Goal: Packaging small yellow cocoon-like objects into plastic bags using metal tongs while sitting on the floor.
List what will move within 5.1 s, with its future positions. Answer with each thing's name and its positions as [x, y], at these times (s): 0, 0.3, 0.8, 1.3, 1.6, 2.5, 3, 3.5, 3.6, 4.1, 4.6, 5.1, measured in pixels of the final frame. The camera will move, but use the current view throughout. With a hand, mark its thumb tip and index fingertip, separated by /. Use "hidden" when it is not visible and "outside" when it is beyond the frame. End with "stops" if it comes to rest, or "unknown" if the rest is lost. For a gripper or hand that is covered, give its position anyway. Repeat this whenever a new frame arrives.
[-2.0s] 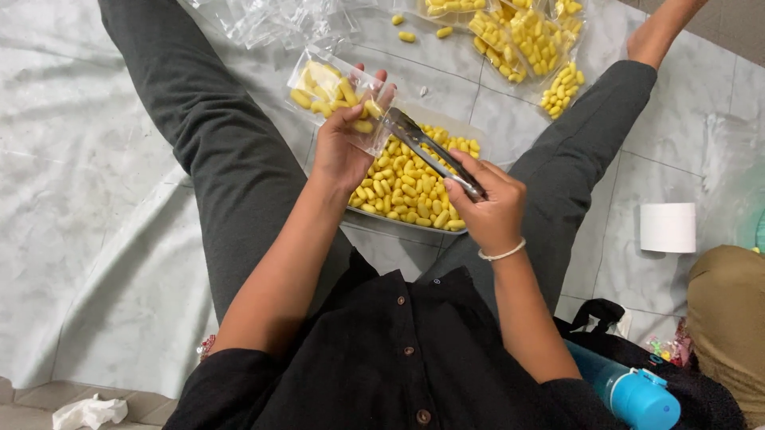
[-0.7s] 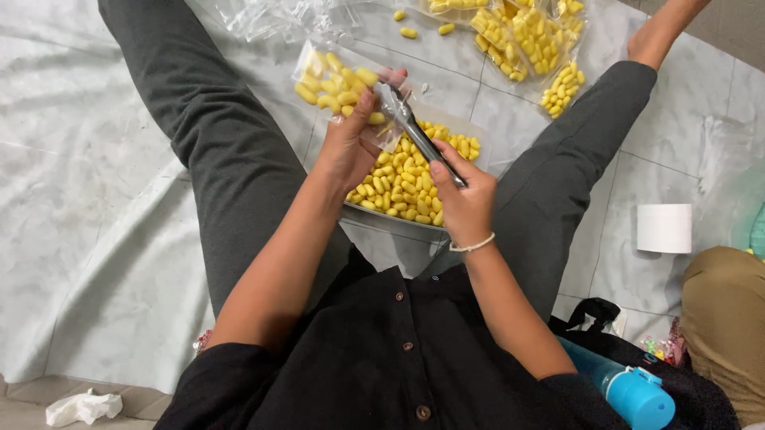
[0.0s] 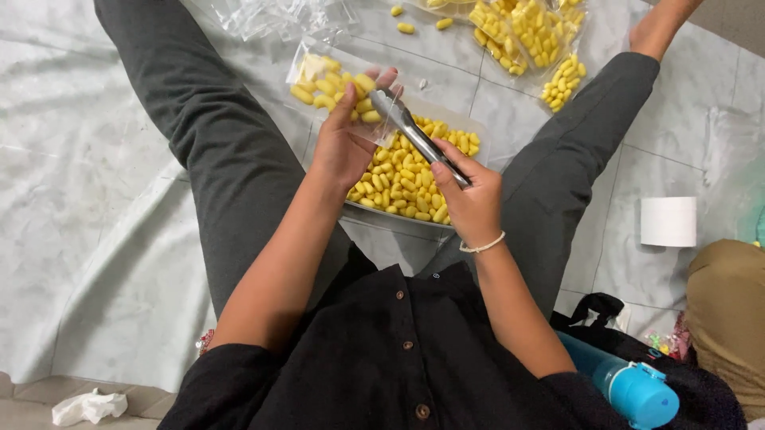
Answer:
metal tongs: [420, 139] [430, 147] [406, 158] [443, 158] [441, 162] [425, 149] [448, 157] [421, 157] [420, 157] [439, 151] [452, 151] [436, 155]
clear plastic bag of yellow cocoons: [342, 91] [335, 90] [331, 76] [320, 74] [315, 77] [329, 78] [333, 82] [341, 97] [338, 98] [355, 101] [358, 103] [342, 97]
yellow cocoon: hidden hidden hidden hidden hidden hidden [399, 122] [380, 113] [380, 114] [384, 128] [392, 126] [389, 111]
left hand: [352, 84]/[378, 71] [348, 84]/[373, 71] [360, 92]/[365, 68] [348, 88]/[361, 69] [342, 87]/[354, 69] [358, 90]/[370, 78] [350, 87]/[365, 77] [353, 91]/[371, 86] [352, 92]/[367, 92] [372, 104]/[393, 101] [374, 103]/[399, 95] [375, 101]/[398, 86]
right hand: [436, 165]/[437, 141] [446, 173]/[447, 146] [417, 180]/[418, 156] [464, 182]/[461, 158] [456, 179]/[454, 154] [438, 167]/[435, 146] [458, 186]/[465, 158] [432, 189]/[444, 162] [434, 187]/[444, 159] [457, 175]/[453, 141] [471, 177]/[473, 143] [452, 183]/[455, 154]

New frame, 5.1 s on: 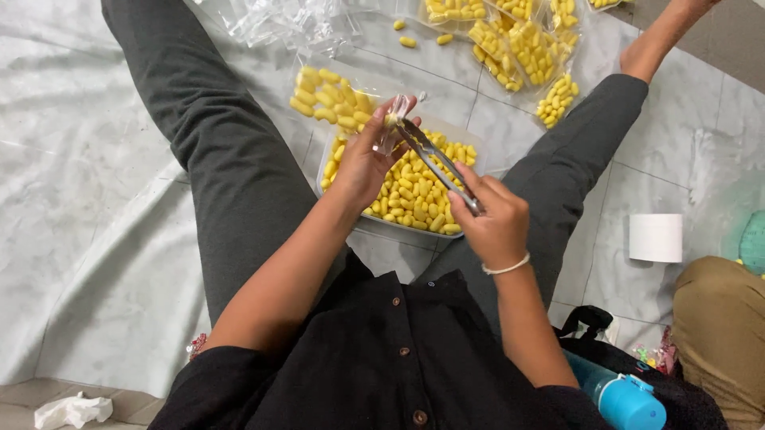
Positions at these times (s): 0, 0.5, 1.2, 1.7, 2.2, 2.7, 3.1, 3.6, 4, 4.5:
metal tongs: [438, 165] [459, 164] [447, 163] [456, 166] [445, 161] [460, 156] [428, 151] [440, 158] [462, 175] [458, 180]
clear plastic bag of yellow cocoons: [348, 105] [363, 106] [369, 111] [363, 110] [357, 109] [300, 86] [306, 88] [325, 94] [354, 99] [360, 99]
yellow cocoon: hidden hidden hidden hidden hidden hidden hidden [399, 130] [415, 127] [416, 134]
left hand: [380, 110]/[402, 97] [393, 118]/[411, 117] [405, 125]/[426, 121] [391, 114]/[418, 114] [391, 117]/[416, 108] [332, 86]/[352, 70] [336, 90]/[357, 81] [354, 99]/[371, 102] [387, 109]/[404, 114] [401, 116]/[405, 115]
right hand: [452, 193]/[456, 164] [475, 185]/[481, 156] [457, 185]/[460, 157] [470, 191]/[474, 163] [458, 185]/[460, 158] [472, 178]/[473, 148] [435, 171]/[434, 145] [451, 181]/[450, 158] [472, 201]/[477, 176] [468, 202]/[472, 179]

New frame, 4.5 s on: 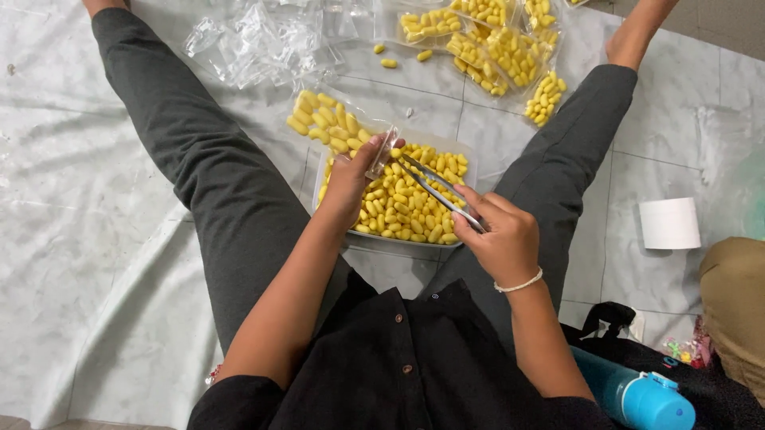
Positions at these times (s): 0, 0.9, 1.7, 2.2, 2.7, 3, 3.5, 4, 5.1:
metal tongs: [442, 192] [436, 189] [450, 181] [441, 180] [430, 183] [433, 183] [432, 183] [430, 176] [435, 168]
right hand: [455, 213]/[455, 190] [452, 209]/[451, 188] [477, 197]/[476, 180] [462, 196]/[464, 180] [443, 204]/[446, 176] [447, 202]/[449, 181] [452, 202]/[450, 181] [448, 193]/[445, 173] [449, 189]/[453, 168]

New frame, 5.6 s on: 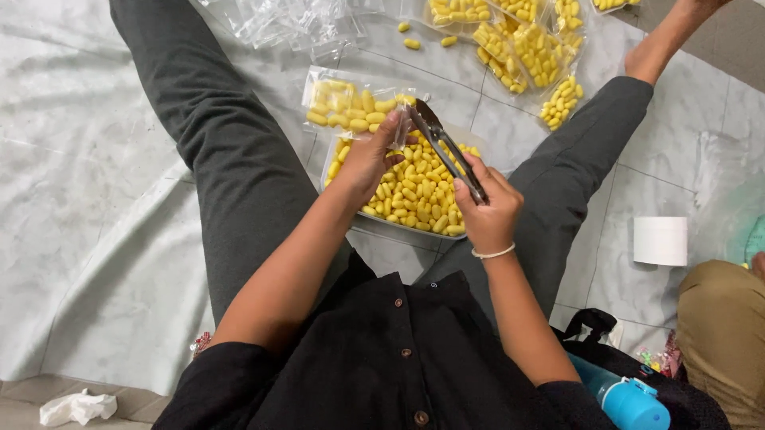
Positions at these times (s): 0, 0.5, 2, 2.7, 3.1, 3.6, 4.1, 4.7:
metal tongs: [447, 152] [450, 147] [424, 139] [428, 156] [436, 151] [442, 131] [456, 134] [450, 137]
clear plastic bag of yellow cocoons: [357, 107] [363, 110] [334, 100] [328, 99] [337, 102] [346, 102] [350, 113] [355, 116]
left hand: [395, 111]/[408, 115] [403, 116]/[418, 122] [379, 107]/[374, 96] [369, 102]/[379, 86] [384, 108]/[394, 88] [395, 117]/[391, 102] [379, 109]/[401, 97] [393, 118]/[417, 106]
right hand: [458, 177]/[465, 154] [459, 175]/[467, 152] [436, 168]/[439, 148] [444, 179]/[446, 153] [451, 171]/[452, 150] [458, 157]/[457, 137] [475, 152]/[473, 125] [464, 159]/[463, 138]

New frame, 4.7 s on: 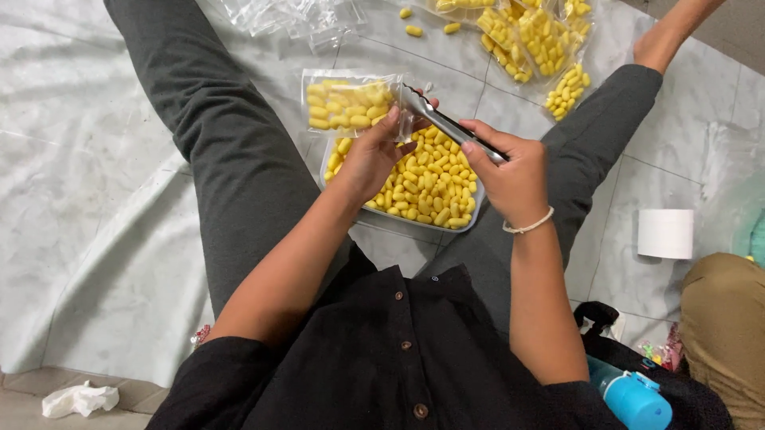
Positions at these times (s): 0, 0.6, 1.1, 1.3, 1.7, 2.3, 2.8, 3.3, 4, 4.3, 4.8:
metal tongs: [453, 127] [486, 138] [455, 172] [457, 176] [460, 147] [469, 153] [449, 195] [448, 195] [477, 144] [477, 151] [462, 173]
clear plastic bag of yellow cocoons: [355, 104] [341, 100] [341, 100] [341, 101] [353, 109] [355, 111] [356, 111] [353, 110] [379, 130] [387, 126] [383, 122]
left hand: [395, 106]/[419, 94] [381, 96]/[402, 79] [380, 97]/[399, 79] [372, 95]/[395, 79] [376, 103]/[401, 82] [365, 100]/[394, 80] [369, 99]/[397, 82] [367, 100]/[397, 82] [396, 118]/[425, 126] [418, 130]/[444, 118] [404, 132]/[428, 124]
right hand: [467, 149]/[467, 127] [502, 161]/[506, 138] [462, 186]/[466, 166] [468, 188]/[467, 170] [477, 173]/[479, 150] [485, 179]/[484, 154] [460, 211]/[457, 189] [460, 208]/[453, 186] [496, 157]/[498, 141] [494, 169]/[492, 148] [473, 195]/[477, 171]

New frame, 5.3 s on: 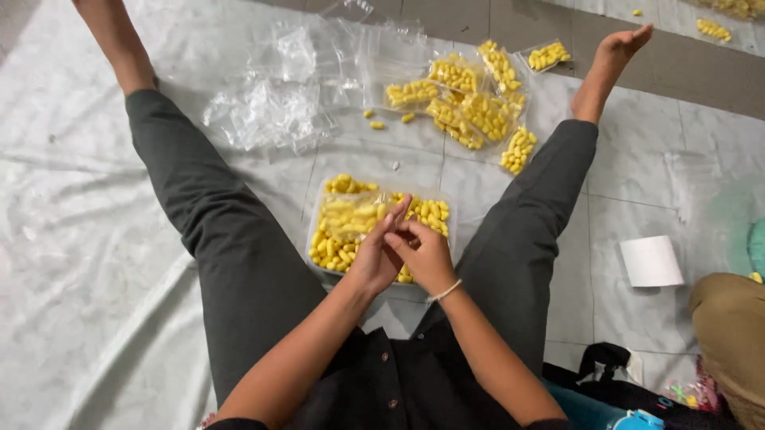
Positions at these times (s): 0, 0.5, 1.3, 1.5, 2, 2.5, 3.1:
clear plastic bag of yellow cocoons: [361, 215] [407, 217] [400, 264] [395, 264] [398, 271] [390, 276] [387, 279]
left hand: [393, 215]/[407, 198] [404, 276]/[418, 269] [408, 233]/[414, 234] [405, 240]/[409, 242] [404, 237]/[417, 239] [396, 242]/[397, 248] [394, 236]/[397, 244]
right hand: [384, 235]/[389, 231] [442, 220]/[438, 227] [421, 236]/[422, 243] [410, 240]/[411, 240] [406, 237]/[416, 246] [400, 245]/[414, 259] [404, 243]/[411, 257]

